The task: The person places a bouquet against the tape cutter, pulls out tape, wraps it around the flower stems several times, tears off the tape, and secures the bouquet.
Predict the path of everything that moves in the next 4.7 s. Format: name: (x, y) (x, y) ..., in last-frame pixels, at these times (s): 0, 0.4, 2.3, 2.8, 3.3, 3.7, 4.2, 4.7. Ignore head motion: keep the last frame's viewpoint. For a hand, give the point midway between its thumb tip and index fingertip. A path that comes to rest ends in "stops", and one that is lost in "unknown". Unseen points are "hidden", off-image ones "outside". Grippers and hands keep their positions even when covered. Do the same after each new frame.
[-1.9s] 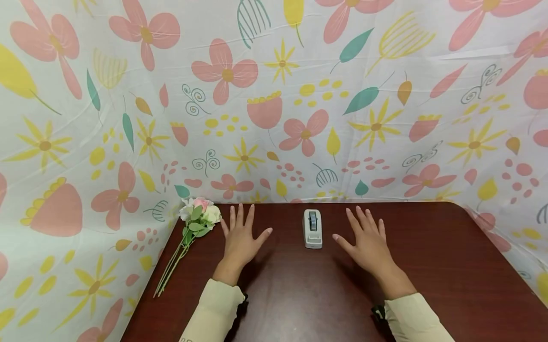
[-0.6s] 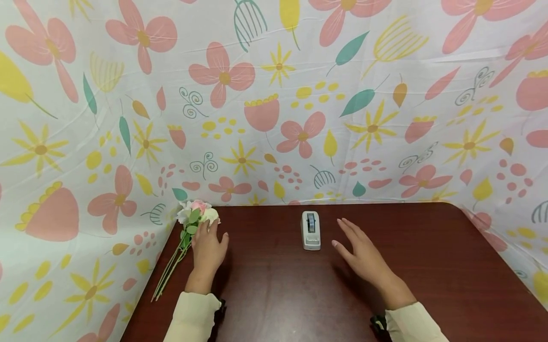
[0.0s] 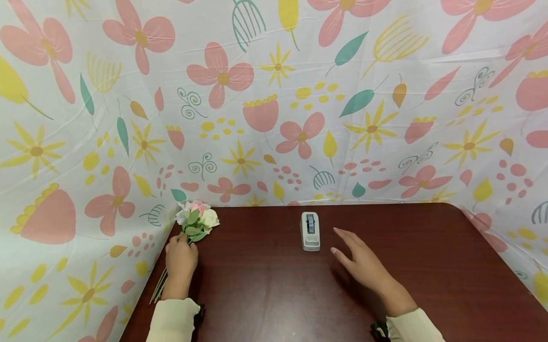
pink rose with stem: (198, 207) (198, 207) hidden (215, 190) (239, 189) (265, 193) (292, 199) (319, 214)
left hand: (198, 239) (189, 247) unknown
right hand: (341, 239) (341, 242) (324, 251) (313, 250) (303, 251) (293, 255) (288, 259) (298, 253)

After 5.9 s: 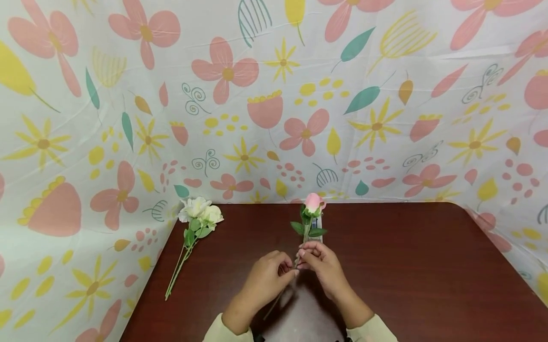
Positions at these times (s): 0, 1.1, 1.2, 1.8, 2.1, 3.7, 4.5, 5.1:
pink rose with stem: (313, 204) (328, 198) (329, 197) (332, 197) (334, 196) (336, 197) (333, 198) (327, 200)
white open flower with stem: (194, 207) (194, 207) (194, 207) (194, 207) (194, 207) (196, 199) (214, 178) (249, 176)
left hand: (302, 271) (241, 240) (234, 240) (199, 242) (190, 252) (185, 250) (209, 239) (242, 242)
right hand: (309, 251) (322, 243) (322, 243) (325, 241) (327, 240) (328, 241) (325, 242) (321, 245)

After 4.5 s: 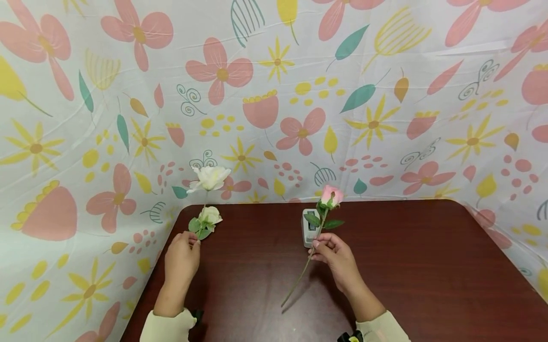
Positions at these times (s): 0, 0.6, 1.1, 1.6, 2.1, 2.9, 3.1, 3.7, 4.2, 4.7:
pink rose with stem: (330, 197) (324, 199) (320, 200) (322, 202) (326, 201) (334, 204) (337, 205) (348, 212) stops
white open flower with stem: (210, 179) (245, 176) (285, 182) (303, 188) (308, 191) (315, 195) (317, 196) (327, 198) stops
left hand: (207, 240) (240, 243) (271, 250) (292, 256) (306, 262) (311, 264) (310, 264) (302, 258) (265, 239) (227, 238)
right hand: (323, 242) (319, 245) (314, 248) (313, 247) (313, 245) (311, 243) (311, 242) (313, 243) stops

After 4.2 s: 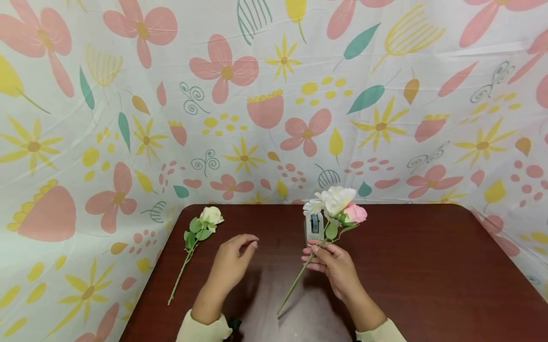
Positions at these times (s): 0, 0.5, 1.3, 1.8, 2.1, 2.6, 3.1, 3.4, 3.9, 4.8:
white open flower with stem: (334, 200) (334, 200) (336, 199) (336, 198) (335, 199) (331, 200) (331, 201) (332, 202) (330, 202) (348, 202)
cream rose with leafy stem: (211, 217) (211, 217) (211, 217) (211, 216) (211, 216) (213, 214) (226, 196) (239, 190) (279, 188) (320, 187)
left hand: (268, 242) (229, 240) (192, 260) (192, 266) (192, 266) (189, 256) (205, 242) (217, 237) (251, 238) (295, 250)

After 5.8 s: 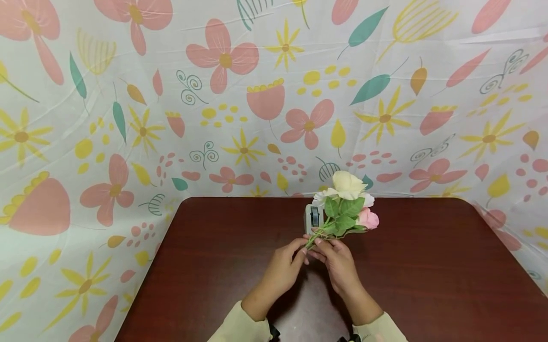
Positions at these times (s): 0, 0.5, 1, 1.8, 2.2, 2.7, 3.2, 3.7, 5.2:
pink rose with stem: (367, 220) (370, 225) (380, 230) (385, 232) (388, 232) (388, 235) (387, 235) (383, 240) (381, 247)
white open flower with stem: (364, 200) (367, 207) (343, 201) (346, 207) (350, 207) (353, 208) (352, 211) stops
cream rose with leafy stem: (348, 185) (354, 192) (369, 196) (376, 200) (381, 201) (383, 205) (381, 207) (375, 206) (375, 209)
left hand: (319, 245) (318, 248) (314, 251) (307, 252) (318, 248) (322, 245) stops
right hand: (323, 235) (322, 236) (330, 234) (334, 233) (339, 233) (339, 232) (339, 234) (333, 245) (326, 229)

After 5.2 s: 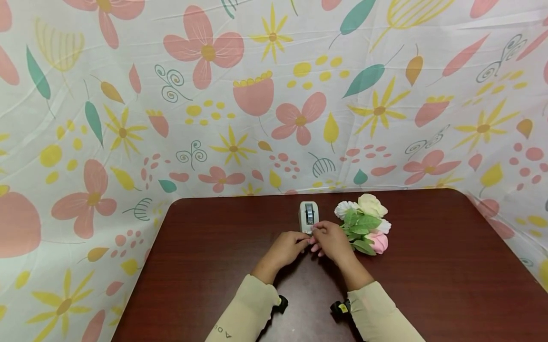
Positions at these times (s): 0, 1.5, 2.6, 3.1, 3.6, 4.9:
right hand: (322, 227) (321, 224) (325, 234) (327, 242) stops

